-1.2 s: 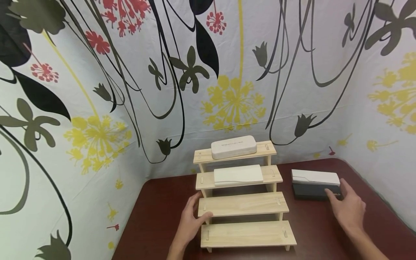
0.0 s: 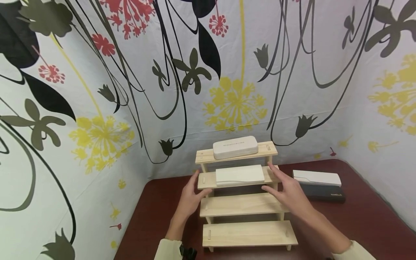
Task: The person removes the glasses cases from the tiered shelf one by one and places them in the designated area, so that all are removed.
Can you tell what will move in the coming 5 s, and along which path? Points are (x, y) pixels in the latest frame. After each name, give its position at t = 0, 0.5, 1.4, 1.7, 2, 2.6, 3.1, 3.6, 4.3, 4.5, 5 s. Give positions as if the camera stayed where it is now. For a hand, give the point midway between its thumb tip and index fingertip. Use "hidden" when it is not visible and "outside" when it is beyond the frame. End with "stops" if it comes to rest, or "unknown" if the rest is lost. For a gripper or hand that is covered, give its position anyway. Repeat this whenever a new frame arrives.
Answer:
cream flat folding glasses case: (240, 175) (240, 175) (240, 176) (239, 176) (239, 177) (240, 178) (241, 180) (247, 182) (269, 185) (275, 190) (287, 198)
right hand: (269, 176) (263, 172) (259, 174) (259, 175) (259, 175) (259, 177) (260, 181) (267, 183) (292, 188) (300, 191) (313, 200)

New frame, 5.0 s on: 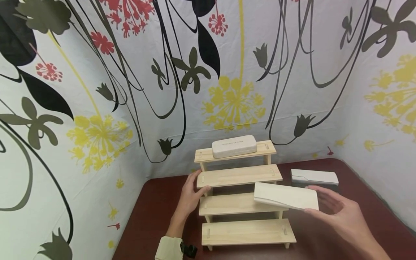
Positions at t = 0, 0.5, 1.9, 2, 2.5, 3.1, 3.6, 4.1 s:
cream flat folding glasses case: (286, 196) (300, 200) (318, 203) (318, 203) (322, 203) (320, 206) (321, 209) (322, 209)
right hand: (312, 198) (327, 202) (345, 205) (346, 205) (348, 206) (346, 208) stops

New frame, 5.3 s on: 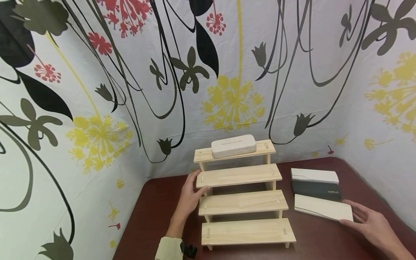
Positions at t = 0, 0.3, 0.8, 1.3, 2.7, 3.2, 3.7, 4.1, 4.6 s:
cream flat folding glasses case: (323, 208) (323, 208) (323, 207) (323, 207) (321, 202) stops
right hand: (346, 209) (345, 209) (346, 209) (347, 205) (352, 204) (353, 203) stops

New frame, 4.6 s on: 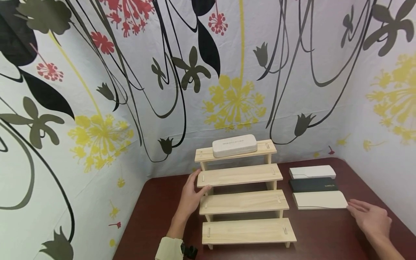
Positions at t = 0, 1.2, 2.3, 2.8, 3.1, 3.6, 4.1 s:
left hand: (209, 177) (199, 168) (203, 151) (207, 150) stops
right hand: (356, 203) (344, 178) (287, 155) (270, 150) (265, 147) (259, 144) (254, 141)

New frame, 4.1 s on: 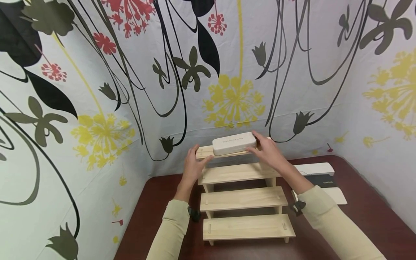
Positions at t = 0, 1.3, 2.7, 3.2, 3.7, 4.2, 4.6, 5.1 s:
rounded white hard glasses case with lettering: (235, 144) (234, 143) (239, 146) (246, 150) (255, 157) (267, 166) (276, 176) (291, 189)
right hand: (253, 139) (252, 141) (257, 144) (266, 149) (276, 156) (289, 165) (299, 176) (315, 188)

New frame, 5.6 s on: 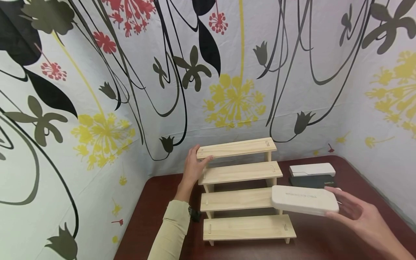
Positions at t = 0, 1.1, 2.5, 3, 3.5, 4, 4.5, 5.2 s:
rounded white hard glasses case with lettering: (305, 200) (325, 212) (328, 224) (329, 221) (331, 217) (331, 217) (330, 216) (328, 214)
right hand: (330, 199) (350, 212) (351, 220) (351, 217) (353, 215) (354, 215) (353, 214) (352, 212)

